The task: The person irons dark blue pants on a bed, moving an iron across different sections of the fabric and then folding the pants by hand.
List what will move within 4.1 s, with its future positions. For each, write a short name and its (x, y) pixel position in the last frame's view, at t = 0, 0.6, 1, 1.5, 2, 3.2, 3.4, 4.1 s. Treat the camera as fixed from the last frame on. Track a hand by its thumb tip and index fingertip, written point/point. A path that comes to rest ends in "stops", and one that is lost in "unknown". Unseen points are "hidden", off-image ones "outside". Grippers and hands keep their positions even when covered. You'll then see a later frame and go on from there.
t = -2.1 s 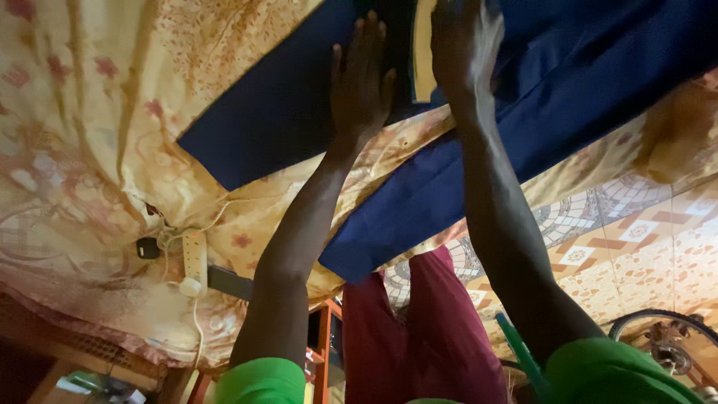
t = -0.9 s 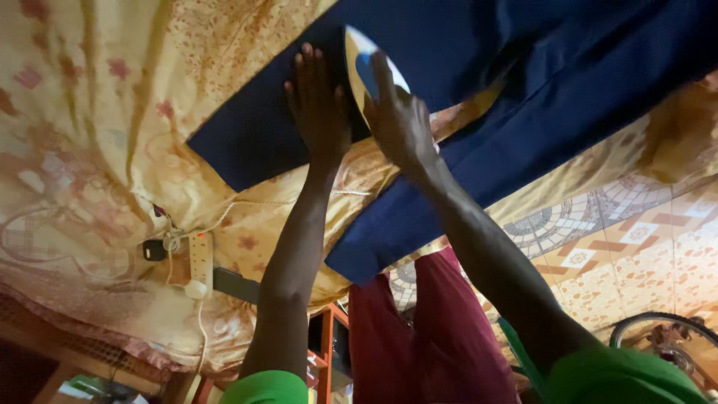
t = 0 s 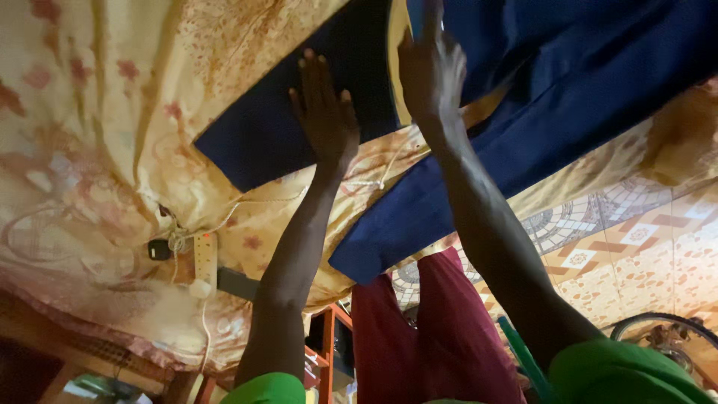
white and blue clothes iron: (417, 54) (454, 69) (452, 57) (404, 72) (382, 79) (369, 115) (354, 103) (354, 120)
left hand: (347, 91)/(325, 55) (405, 68)/(405, 24) (404, 68)/(401, 24) (375, 83)/(361, 45) (330, 106)/(307, 73) (324, 112)/(298, 83) (320, 115)/(291, 88) (285, 159)/(271, 160)
right hand: (409, 36)/outside (449, 60)/(480, 21) (448, 38)/outside (394, 68)/(417, 21) (364, 86)/(385, 43) (360, 132)/(362, 88) (339, 114)/(331, 69) (341, 153)/(311, 120)

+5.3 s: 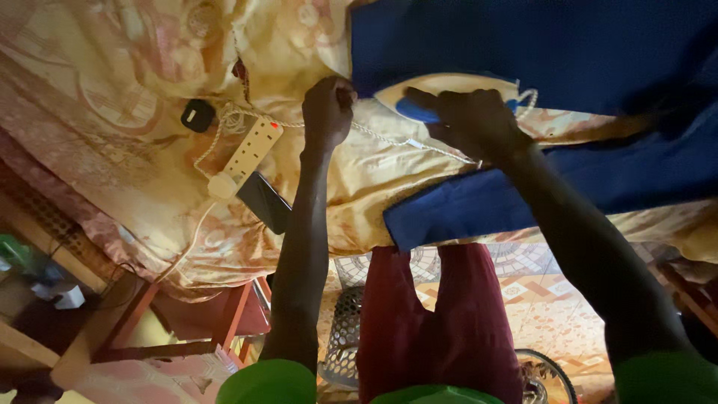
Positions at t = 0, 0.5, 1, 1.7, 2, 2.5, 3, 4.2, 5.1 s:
white and blue clothes iron: (449, 97) (408, 71) (413, 46) (391, 68) (384, 68) (409, 69) (420, 97) (463, 51) (482, 77)
left hand: (347, 94)/(351, 91) (347, 89)/(349, 92) (352, 93)/(354, 97) (354, 92)/(356, 95) (355, 90)/(354, 90) (347, 94)/(352, 99) (353, 89)/(346, 81) (382, 52)/(385, 44) (424, 51)/(414, 15)
right hand: (429, 132)/(408, 92) (385, 93)/(383, 42) (397, 55)/(419, 1) (381, 69)/(408, 26) (370, 69)/(393, 19) (394, 72)/(422, 26) (410, 97)/(437, 59) (448, 46)/(486, 7) (474, 64)/(515, 32)

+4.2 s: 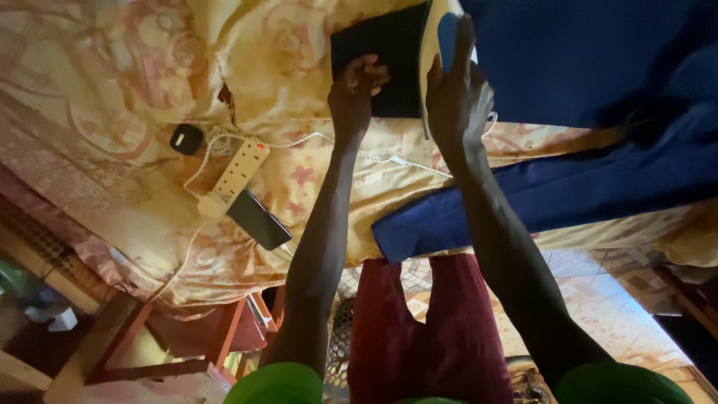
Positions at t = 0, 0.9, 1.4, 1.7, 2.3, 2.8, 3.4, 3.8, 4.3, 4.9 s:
white and blue clothes iron: (449, 65) (467, 93) (495, 75) (511, 77) (525, 64) (536, 71) (557, 77) (568, 62) (581, 53) (574, 37)
left hand: (370, 67)/(374, 58) (410, 67)/(398, 33) (430, 68)/(424, 19) (430, 69)/(426, 19) (463, 67)/(471, 19) (463, 66)/(463, 13) (499, 48)/outside (510, 43)/outside (518, 28)/outside (521, 32)/outside
right hand: (435, 61)/(469, 21) (459, 80)/(497, 49) (488, 65)/(531, 39) (504, 58)/(551, 31) (532, 45)/(577, 16) (542, 54)/(581, 24) (556, 61)/(601, 33) (577, 41)/(633, 14) (588, 36)/(642, 17) (582, 21)/(632, 6)

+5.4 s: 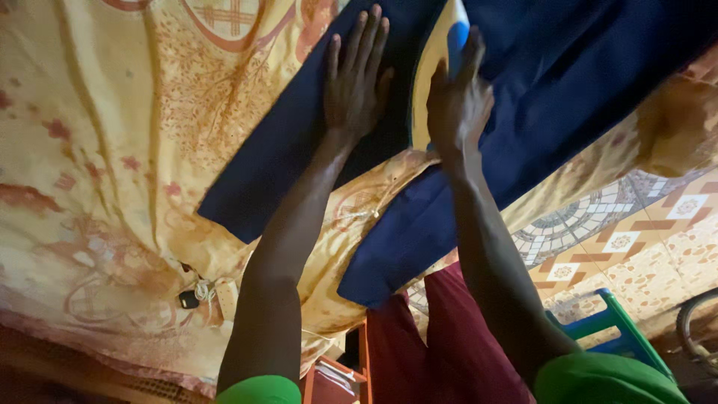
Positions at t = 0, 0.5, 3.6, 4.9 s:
white and blue clothes iron: (443, 76) (425, 52) outside outside
left hand: (393, 69)/(382, 19) outside unknown
right hand: (436, 65)/(477, 29) (416, 43)/(451, 6) outside outside

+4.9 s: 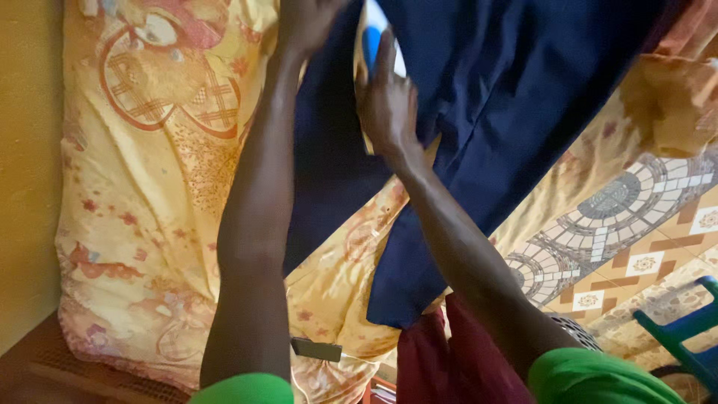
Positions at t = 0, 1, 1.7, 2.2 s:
white and blue clothes iron: (380, 74) (387, 89) (408, 73) (392, 77)
right hand: (362, 58)/(395, 21) (372, 73)/(404, 42) (414, 40)/(456, 19) (378, 62)/(410, 30)

